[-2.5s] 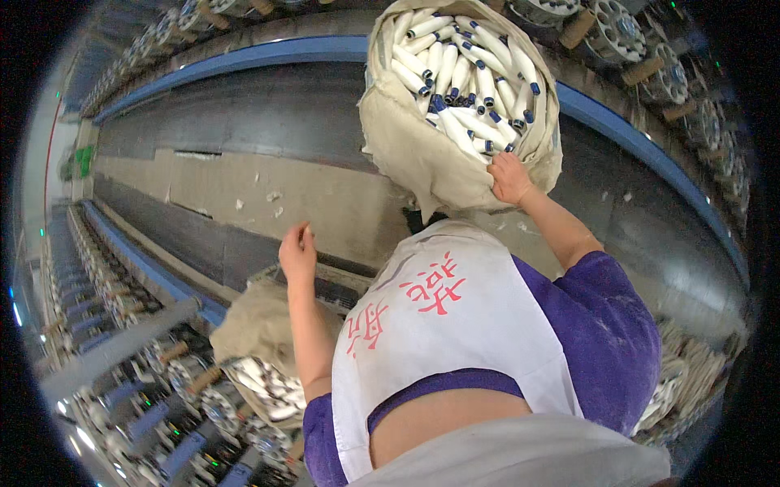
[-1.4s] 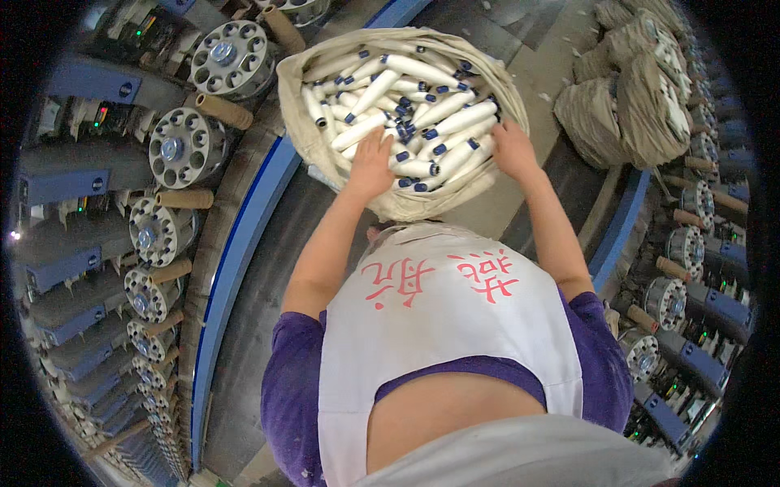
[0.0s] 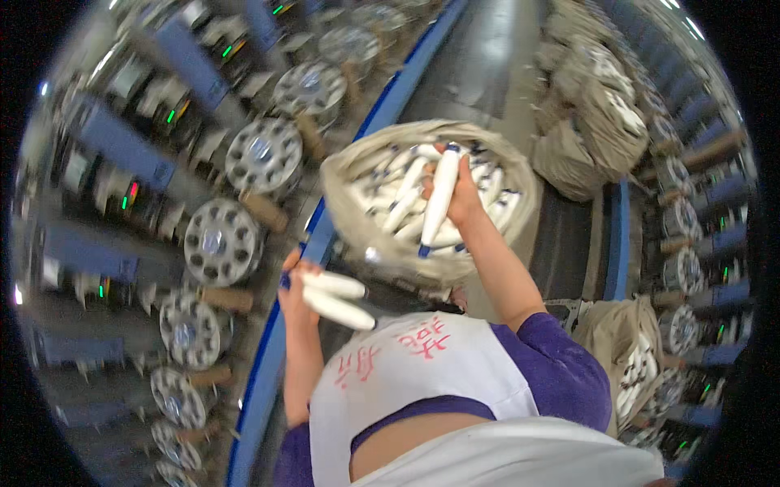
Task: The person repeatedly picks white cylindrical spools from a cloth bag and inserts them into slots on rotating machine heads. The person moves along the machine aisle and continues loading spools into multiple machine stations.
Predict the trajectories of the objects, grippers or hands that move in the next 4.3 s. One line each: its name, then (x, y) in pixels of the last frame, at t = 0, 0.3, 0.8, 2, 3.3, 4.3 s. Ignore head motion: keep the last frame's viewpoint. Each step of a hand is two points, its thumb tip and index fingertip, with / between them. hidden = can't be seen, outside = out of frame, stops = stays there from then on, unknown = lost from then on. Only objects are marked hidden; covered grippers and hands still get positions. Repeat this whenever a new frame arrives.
bunch of white yarn spools: (331, 298) (284, 313) (267, 293) (202, 295) (234, 298) hidden
left hand: (294, 266)/(299, 254) (257, 294)/(260, 287) (224, 293)/(229, 284) (183, 298)/(187, 293) (256, 321)/(254, 313) (115, 336)/(132, 341)
right hand: (468, 152)/(441, 144) (291, 302)/(297, 301) (307, 206)/(297, 199) (198, 287)/(193, 284) (239, 284)/(250, 283) (240, 214)/(231, 208)

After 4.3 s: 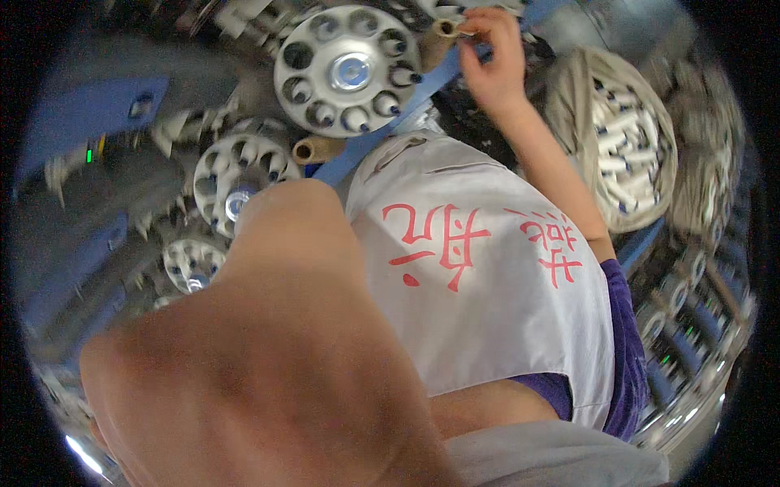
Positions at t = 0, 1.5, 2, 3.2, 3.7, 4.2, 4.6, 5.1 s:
bunch of white yarn spools: hidden hidden (632, 92) (568, 9) (594, 10) outside (571, 5) outside
left hand: outside/(343, 455) (627, 106)/(629, 90) (641, 93)/(634, 66) outside outside outside outside outside
right hand: (463, 39)/(463, 25) (627, 125)/(630, 114) (635, 113)/(633, 89) (581, 25)/(576, 19) (630, 22)/(618, 15) (643, 27)/(635, 26) (625, 42)/(621, 50) (626, 34)/(625, 23)

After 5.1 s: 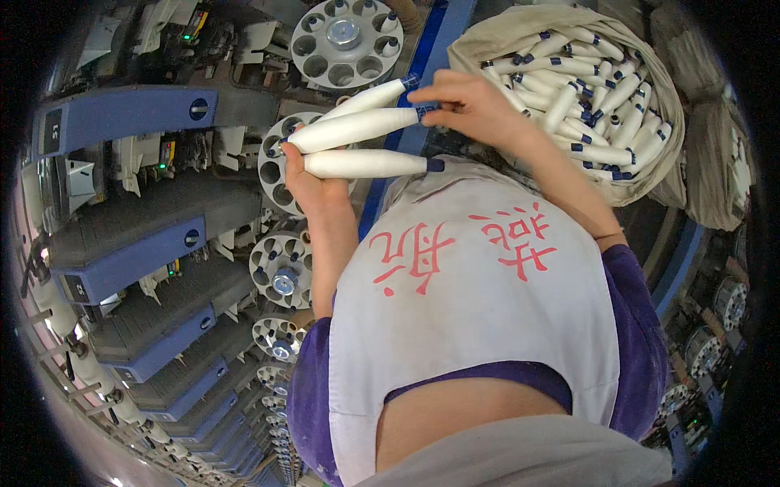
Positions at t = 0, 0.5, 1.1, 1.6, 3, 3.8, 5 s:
bunch of white yarn spools: (362, 130) (353, 122) (396, 159) (342, 169) (334, 237) (300, 220) hidden
left hand: (278, 148)/(299, 128) (275, 136)/(297, 119) (314, 174)/(335, 153) (274, 201)/(290, 176) (304, 230)/(315, 228) (270, 230)/(278, 217) (222, 292)/(224, 288)
right hand: (444, 118)/(430, 101) (500, 71)/(489, 77) (475, 140)/(482, 162) (442, 160)/(432, 147) (343, 230)/(353, 233) (328, 184)/(335, 190) (277, 195)/(282, 194)

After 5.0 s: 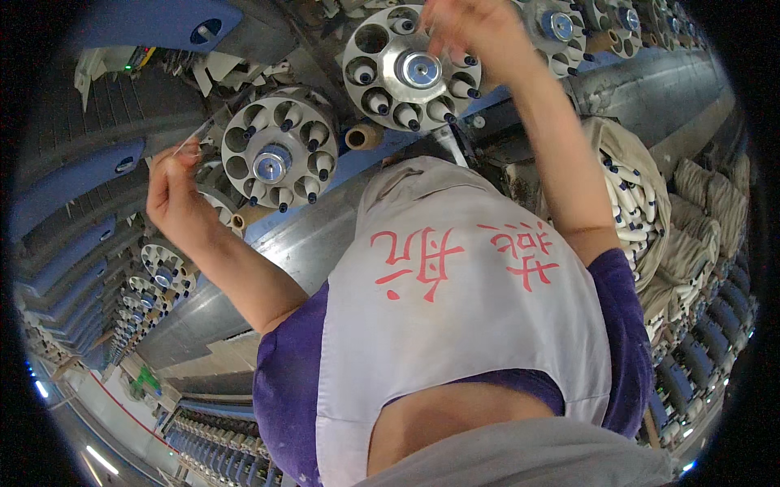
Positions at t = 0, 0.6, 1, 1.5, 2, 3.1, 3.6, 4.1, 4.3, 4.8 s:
bunch of white yarn spools: hidden hidden hidden (589, 195) (630, 172) (619, 110) (626, 99) (656, 101) (650, 85) (677, 98)
left hand: (213, 141)/(221, 135) (419, 83)/(409, 93) (639, 106)/(646, 84) (610, 181)/(602, 177) (640, 154)/(638, 136) (606, 46)/(609, 55) (612, 36)/(617, 48) (650, 64)/(646, 64) (642, 49)/(638, 48) (678, 71)/(667, 61)
right hand: (406, 77)/(402, 79) (613, 138)/(613, 123) (570, 246)/(585, 234) (592, 262)/(596, 252) (606, 179)/(611, 179) (720, 197)/(712, 202) (663, 147)/(655, 153) (691, 129)/(687, 123) (660, 135)/(656, 130) (730, 142)/(727, 136)

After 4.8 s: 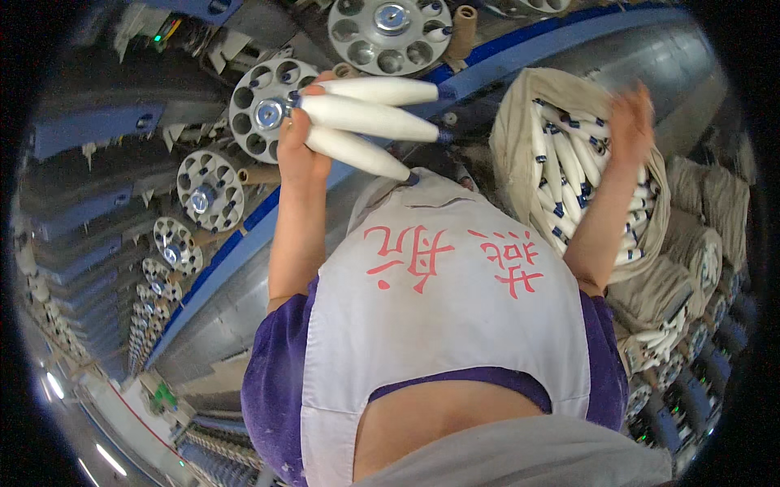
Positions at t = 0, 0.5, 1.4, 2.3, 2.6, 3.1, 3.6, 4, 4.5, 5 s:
beige cloth bag of spools: (579, 173) (579, 173) (579, 173) (579, 173) (579, 173) (593, 177) (568, 185) (642, 126) stops
bunch of white yarn spools: (368, 119) (253, 197) (236, 169) hidden hidden hidden hidden hidden hidden hidden
bunch of white yarn spools: hidden hidden hidden hidden hidden hidden hidden hidden (595, 143) (595, 113)
white yarn spool with blue tip: hidden (307, 158) (283, 141) hidden hidden hidden hidden hidden hidden hidden
white yarn spool with blue tip: hidden hidden hidden hidden hidden hidden (576, 216) (602, 180) (600, 174) hidden
left hand: (291, 109)/(321, 88) (206, 184)/(221, 171) (208, 154)/(218, 152) (292, 135)/(291, 147) (387, 31)/(389, 16) (579, 69)/(567, 75) (549, 69)/(540, 55) (554, 168)/(573, 162) (606, 147)/(604, 126) (592, 89)/(590, 77)
right hand: (639, 107)/(627, 98) (300, 150)/(311, 163) (248, 180)/(259, 191) (362, 87)/(353, 81) (579, 210)/(584, 207) (552, 245)/(563, 232) (568, 222)/(580, 206) (586, 180)/(599, 183) (590, 179)/(601, 168) (629, 168)/(639, 178)

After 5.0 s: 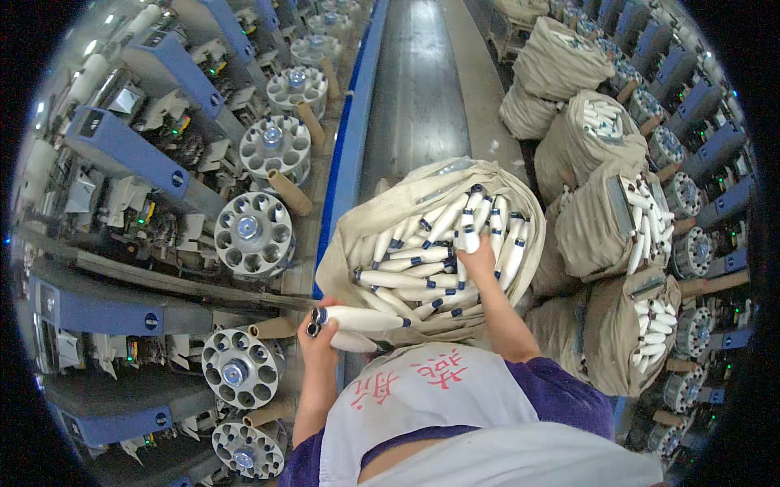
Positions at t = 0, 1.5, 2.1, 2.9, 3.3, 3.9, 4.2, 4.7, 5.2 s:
bunch of white yarn spools: (357, 326) (277, 287) (270, 311) (265, 310) (263, 385) (277, 414) (283, 397) (255, 413) hidden
white yarn spool with blue tip: hidden hidden hidden hidden hidden (270, 376) (247, 387) (247, 387) hidden
left hand: (333, 325)/(330, 304) (234, 289)/(244, 277) (217, 333)/(225, 316) (223, 335)/(230, 321) (226, 416)/(228, 400) (240, 422)/(245, 409) (266, 400)/(279, 394) (237, 406)/(244, 397) (262, 369)/(271, 377)
right hand: (456, 254)/(474, 240) (289, 263)/(288, 253) (350, 181)/(337, 182) (308, 314)/(295, 302) (396, 154)/(403, 159) (275, 369)/(292, 376) (294, 398)/(289, 393) (196, 367)/(200, 368) (238, 306)/(228, 305)

